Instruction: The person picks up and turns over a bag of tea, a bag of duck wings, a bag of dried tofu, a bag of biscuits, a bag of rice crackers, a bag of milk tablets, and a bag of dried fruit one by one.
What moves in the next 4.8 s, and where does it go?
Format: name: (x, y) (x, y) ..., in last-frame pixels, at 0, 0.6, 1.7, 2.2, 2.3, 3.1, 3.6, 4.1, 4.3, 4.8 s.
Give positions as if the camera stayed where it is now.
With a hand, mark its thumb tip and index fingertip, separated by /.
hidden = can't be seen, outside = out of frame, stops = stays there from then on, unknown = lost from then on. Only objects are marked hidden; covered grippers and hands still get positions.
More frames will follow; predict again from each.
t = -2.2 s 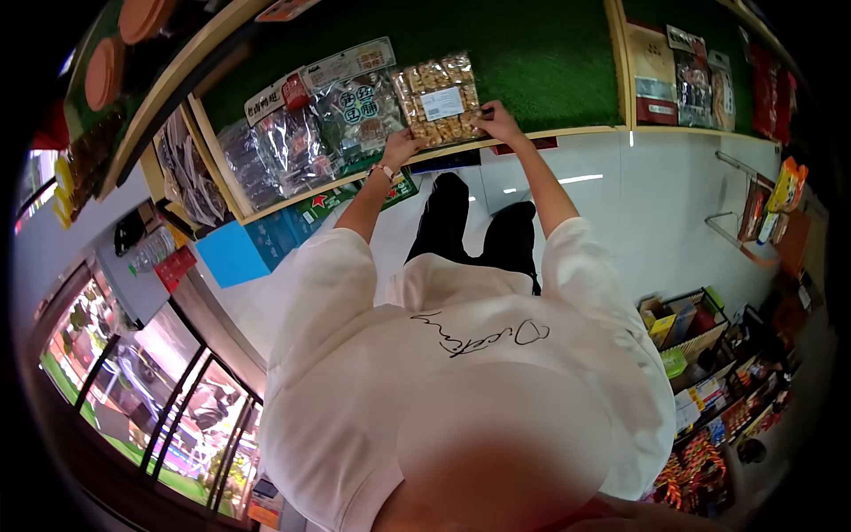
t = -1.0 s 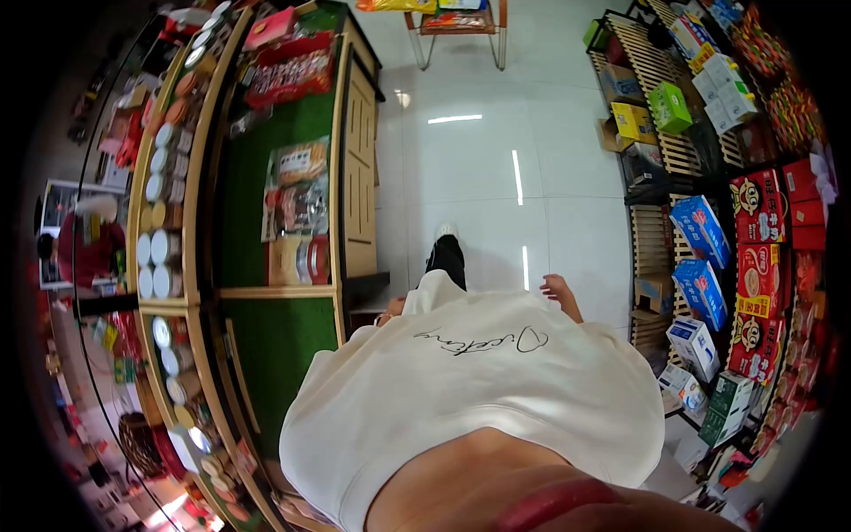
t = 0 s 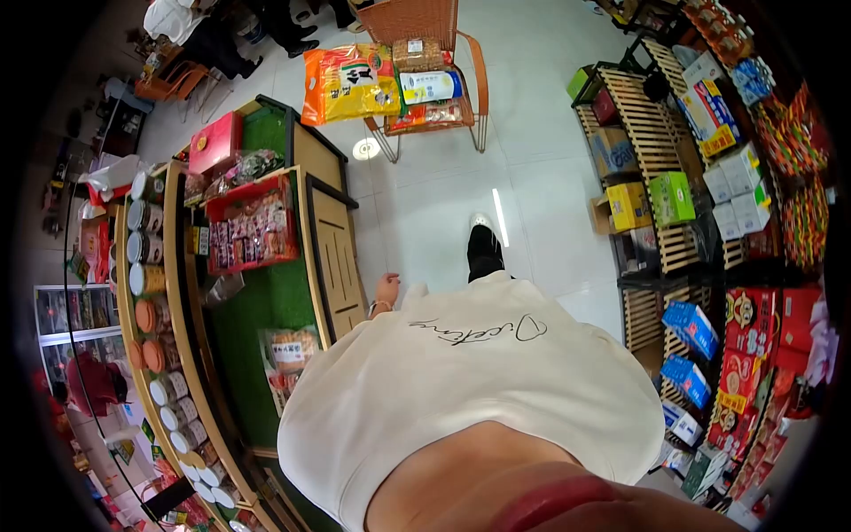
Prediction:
clear bag of golden biscuits: (416, 52) (416, 52) (416, 49) (414, 38) (414, 34) (430, 89) (517, 299) (546, 424) (523, 466) (467, 529)
left hand: (395, 277)/(396, 275) (418, 167)/(419, 169) (402, 47)/(395, 54) (398, 38)/(390, 40) (396, 34)/(387, 35) (440, 85)/(423, 108) (556, 316)/(540, 321) (582, 405)/(572, 416) (570, 455)/(555, 458) outside
right hand: (541, 296)/(538, 296) (527, 125)/(523, 127) (427, 40)/(437, 44) (434, 29)/(436, 36) (437, 26)/(437, 33) (438, 65)/(423, 74) (466, 248)/(432, 257) (560, 398)/(539, 406) (530, 445)/(509, 450) (463, 513)/(455, 509)

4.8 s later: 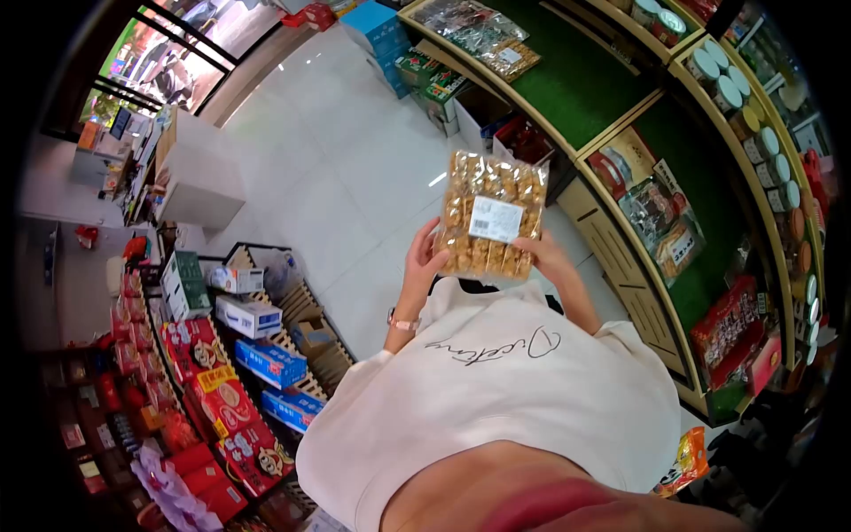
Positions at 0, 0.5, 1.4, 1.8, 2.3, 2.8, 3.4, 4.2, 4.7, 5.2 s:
clear bag of golden biscuits: (493, 217) (476, 83) (510, 23) (539, 21) (542, 39) (544, 36) (544, 36) (544, 36) hidden hidden
left hand: (447, 253)/(438, 222) (436, 91)/(437, 80) (483, 19)/(488, 16) (518, 17)/(522, 19) (521, 38)/(526, 36) (443, 76)/(445, 80) (499, 102)/(503, 106) (552, 246)/(551, 247) (623, 382)/(620, 381) (630, 400)/(627, 396)
right hand: (515, 244)/(513, 225) (494, 107)/(493, 111) (513, 39)/(522, 48) (544, 27)/(555, 41) (539, 48)/(556, 56) (514, 95)/(515, 100) (446, 221)/(452, 223) (471, 370)/(475, 373) (542, 447)/(543, 444) (568, 491)/(568, 487)

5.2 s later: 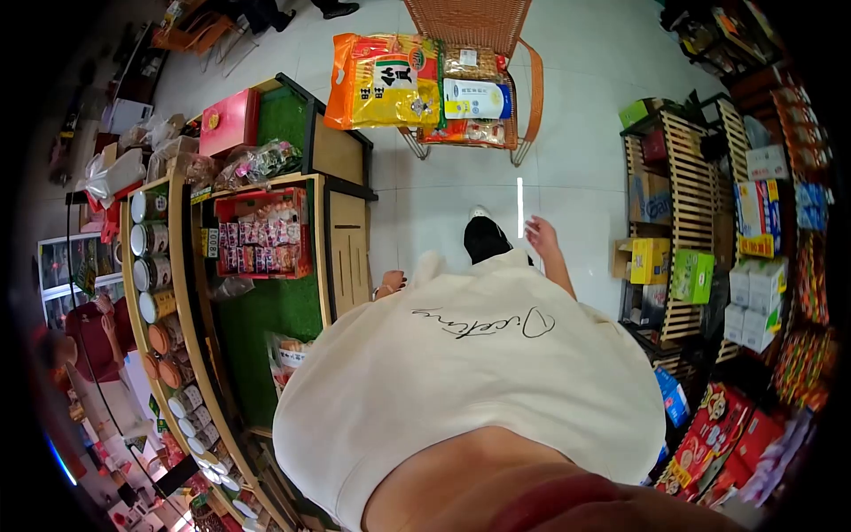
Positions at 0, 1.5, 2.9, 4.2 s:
large yellow and orange bag of rice crackers: (384, 82) (381, 77) (366, 170) (460, 481)
left hand: (406, 268)/(407, 269) (392, 110)/(390, 117) (385, 229)/(376, 232) (509, 496)/(506, 495)
right hand: (534, 218)/(531, 216) (390, 36)/(402, 38) (383, 94)/(381, 103) (425, 466)/(416, 461)

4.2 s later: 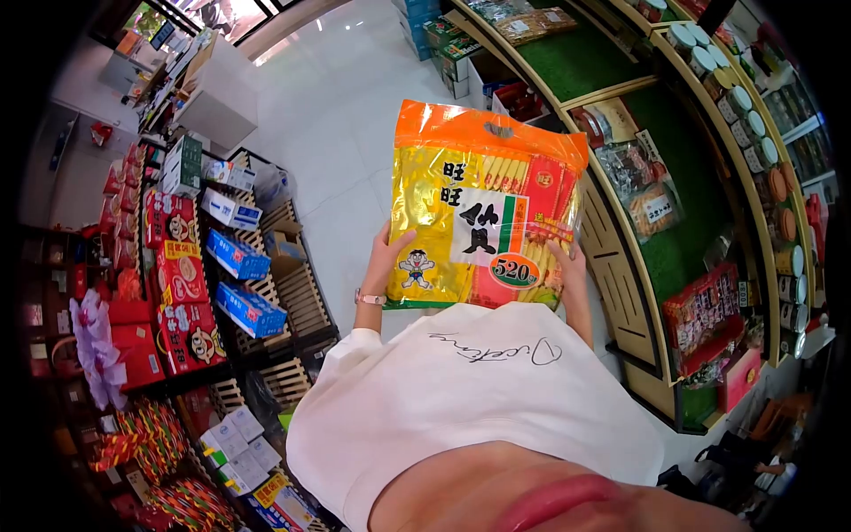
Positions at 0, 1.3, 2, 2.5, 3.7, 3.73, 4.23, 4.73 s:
large yellow and orange bag of rice crackers: (484, 213) (549, 40) (573, 58) stops
left hand: (414, 233)/(411, 218) (519, 13)/(521, 18) (536, 43)/(539, 40) (532, 47)/(541, 37) (515, 53)/(520, 51) (517, 52)/(520, 51) (514, 77)/(516, 78) (557, 173)/(556, 175)
right hand: (553, 244)/(557, 231) (575, 51)/(583, 62) (581, 75)/(595, 79) (568, 82)/(580, 80) (541, 97)/(552, 100) (537, 99)/(546, 104) (444, 178)/(441, 185) (413, 241)/(414, 243)

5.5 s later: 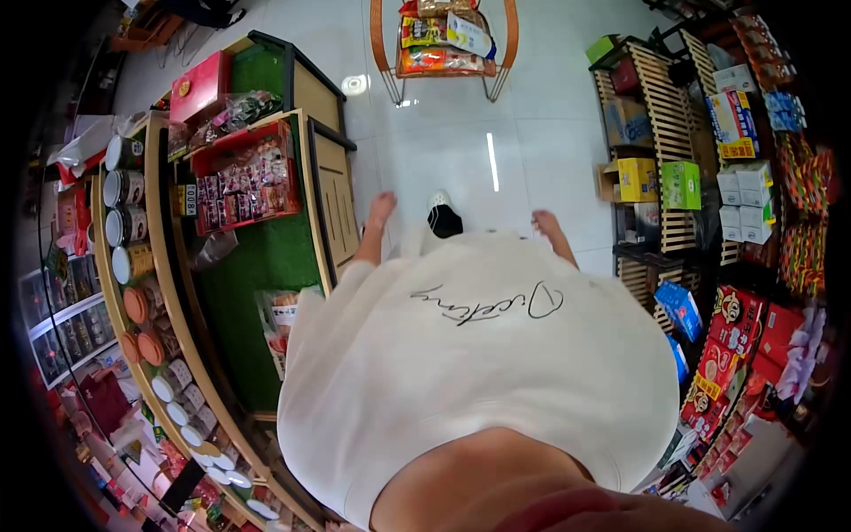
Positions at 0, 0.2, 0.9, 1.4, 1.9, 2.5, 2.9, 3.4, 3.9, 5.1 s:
white and blue bag of milk tablets: (469, 36) (469, 36) (469, 36) (467, 36) (461, 12) outside (394, 101) (450, 297) (349, 374) (256, 351)
left hand: (393, 202)/(393, 203) (404, 128)/(407, 129) (439, 56)/(438, 62) (455, 32)/(446, 37) (446, 5)/(446, 7) outside (450, 99)/(425, 108) (492, 271)/(474, 278) (375, 361)/(370, 359) (277, 363)/(280, 353)
right hand: (531, 219)/(530, 221) (504, 161)/(503, 162) (468, 62)/(465, 65) (473, 32)/(473, 27) (473, 6)/(468, 8) outside (433, 74)/(412, 79) (475, 264)/(456, 271) (356, 354)/(353, 351) (266, 350)/(268, 338)

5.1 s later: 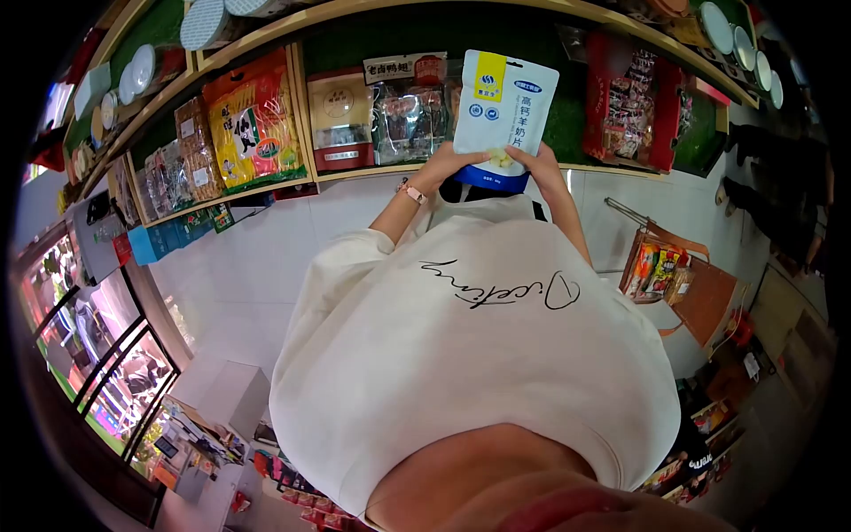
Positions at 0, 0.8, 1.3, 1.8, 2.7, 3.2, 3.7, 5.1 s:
white and blue bag of milk tablets: (503, 120) (537, 109) (538, 114) (544, 113) (544, 113) (544, 113) (544, 113) hidden
left hand: (486, 157)/(485, 148) (521, 137)/(506, 129) (520, 137)/(514, 142) (479, 179)/(475, 181) (464, 222)/(458, 219) (612, 282)/(608, 278) (605, 260)/(600, 256) (647, 248)/(641, 245)
right hand: (510, 148)/(512, 139) (542, 128)/(551, 123) (543, 140)/(551, 130) (572, 161)/(568, 164) (535, 334)/(526, 332) (567, 364)/(561, 359) (573, 349)/(568, 346) (642, 329)/(638, 327)

